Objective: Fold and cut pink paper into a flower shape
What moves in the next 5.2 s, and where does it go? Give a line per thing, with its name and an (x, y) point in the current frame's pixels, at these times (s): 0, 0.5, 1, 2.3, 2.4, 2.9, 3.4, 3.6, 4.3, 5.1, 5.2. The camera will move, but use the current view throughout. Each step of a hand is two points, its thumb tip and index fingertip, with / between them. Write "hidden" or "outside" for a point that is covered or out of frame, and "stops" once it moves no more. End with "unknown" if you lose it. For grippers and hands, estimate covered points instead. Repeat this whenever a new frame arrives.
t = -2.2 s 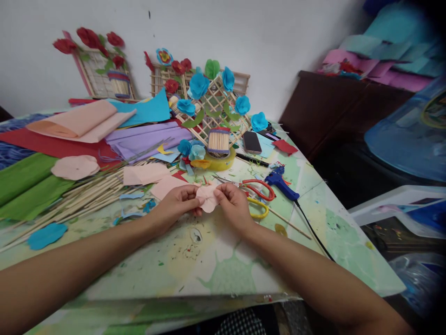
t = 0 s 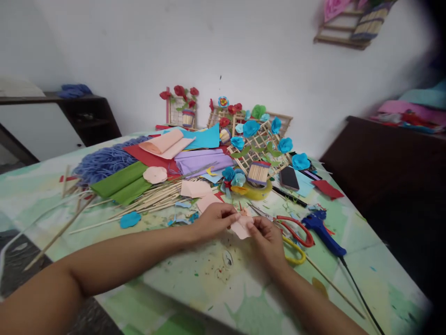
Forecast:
small pink paper flower cutout: (241, 225) (243, 234) (252, 240) (253, 236) (253, 239) (250, 236) (256, 244) (255, 242) (256, 244) (260, 257) (261, 260)
scalloped pink paper flower cutouts: (155, 174) (176, 176) (202, 179) (245, 223) (244, 225) (252, 221) (243, 229) (243, 225) (244, 228) (246, 241) (244, 240)
right hand: (247, 224)/(246, 227) (249, 226)/(247, 231) (252, 227)/(251, 233) (252, 225)/(254, 218) (253, 223)/(252, 225) (263, 215)/(260, 223) (254, 223)/(252, 231) (252, 225)/(252, 234) (250, 227)/(251, 229) (255, 221)/(254, 233) (252, 224)/(251, 233)

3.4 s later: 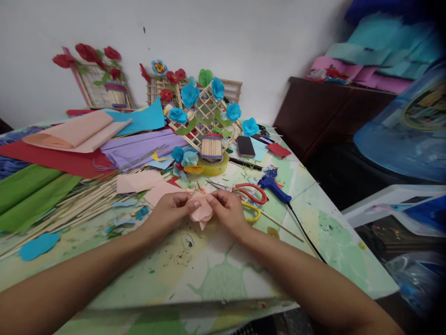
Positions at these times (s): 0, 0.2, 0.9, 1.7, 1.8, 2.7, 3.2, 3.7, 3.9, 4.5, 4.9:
small pink paper flower cutout: (202, 220) (201, 218) (203, 219) (208, 230) stops
scalloped pink paper flower cutouts: (200, 207) (199, 203) (200, 206) (203, 218) (202, 218) (199, 207) (200, 211) (198, 211) (198, 212) (198, 216) (197, 206)
right hand: (207, 197)/(207, 206) (205, 200)/(208, 209) (204, 203)/(206, 205) (207, 196)/(210, 207) (205, 199)/(207, 208) (207, 207)/(214, 213) stops

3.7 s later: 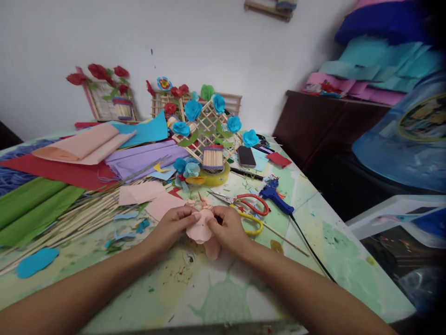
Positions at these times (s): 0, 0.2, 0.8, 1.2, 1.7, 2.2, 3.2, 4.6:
small pink paper flower cutout: (213, 248) (213, 248) (213, 248) (213, 248) (213, 248) (214, 250) (199, 224) hidden
scalloped pink paper flower cutouts: (200, 225) (200, 226) (199, 230) (199, 219) (197, 213) (193, 202) (199, 217) (200, 222)
left hand: (203, 217)/(200, 224) (200, 210)/(199, 220) (205, 217)/(202, 223) (201, 214)/(200, 215) (199, 214)/(200, 212) (194, 203)/(195, 204) (202, 219)/(199, 200) (204, 220)/(204, 203)
right hand: (209, 220)/(213, 227) (209, 222)/(213, 228) (209, 223)/(214, 229) (209, 223)/(215, 228) (209, 214)/(215, 217) (218, 229)/(217, 231) (208, 206)/(209, 213) (206, 220)/(209, 222)

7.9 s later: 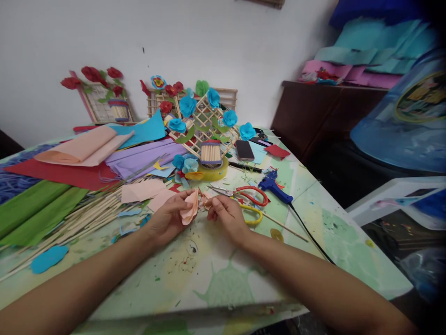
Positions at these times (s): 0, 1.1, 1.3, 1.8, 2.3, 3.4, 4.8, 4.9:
scalloped pink paper flower cutouts: (190, 207) (203, 209) (202, 208) (201, 210) (199, 217) (198, 216) (198, 201) (186, 187)
left hand: (196, 205)/(198, 192) (199, 204)/(200, 196) (200, 204)/(199, 196) (198, 202)/(195, 196) (198, 201)/(198, 202) (199, 205)/(201, 209) (194, 197)/(194, 198) (180, 184)/(178, 187)
right hand: (212, 198)/(207, 210) (208, 207)/(212, 212) (209, 206)/(212, 212) (210, 203)/(210, 210) (212, 200)/(212, 205) (204, 214)/(206, 197) (207, 205)/(209, 199) (206, 208)/(207, 200)

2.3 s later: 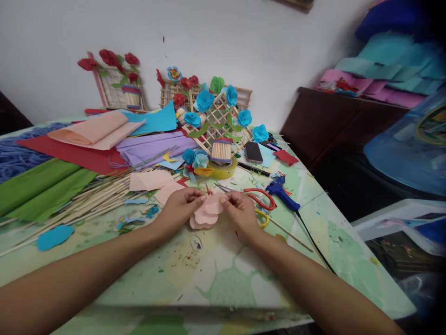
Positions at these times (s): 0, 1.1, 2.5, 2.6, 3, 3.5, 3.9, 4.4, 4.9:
small pink paper flower cutout: (211, 207) (214, 204) (209, 208) (207, 204) (207, 204) (207, 204) (205, 199) (180, 189) (186, 185)
scalloped pink paper flower cutouts: (204, 215) (204, 214) (206, 199) (195, 183) (117, 160) stops
left hand: (208, 199)/(206, 200) (208, 203)/(209, 207) (206, 194)/(203, 195) (193, 180)/(189, 182) (116, 152)/(111, 149) (153, 172)/(152, 167) (149, 174)/(149, 168) unknown
right hand: (222, 200)/(221, 205) (212, 213)/(215, 196) (218, 204)/(219, 198) (218, 207)/(218, 199) unknown

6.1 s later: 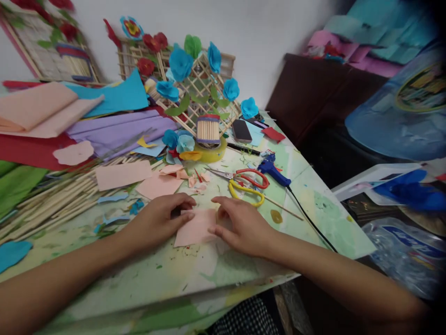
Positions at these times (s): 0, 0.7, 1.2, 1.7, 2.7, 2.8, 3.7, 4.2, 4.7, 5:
pink rectangular paper piece: (197, 227) (202, 224) (202, 219) (197, 214) (198, 213) (198, 213) (198, 217) (198, 220) (196, 227) (200, 222)
left hand: (194, 214)/(195, 209) (189, 249)/(193, 242) (195, 223)/(193, 226) (188, 218)/(191, 210) (191, 214)/(191, 207) (191, 215)/(192, 205) (189, 253)/(203, 223) (179, 262)/(193, 226) stops
right hand: (213, 226)/(211, 202) (214, 233)/(211, 236) (209, 220)/(211, 223) (207, 212)/(207, 208) (207, 210)/(209, 206) (207, 210)/(209, 206) (189, 263)/(191, 200) (195, 261)/(198, 204) (195, 264)/(198, 205) (204, 240)/(205, 200)

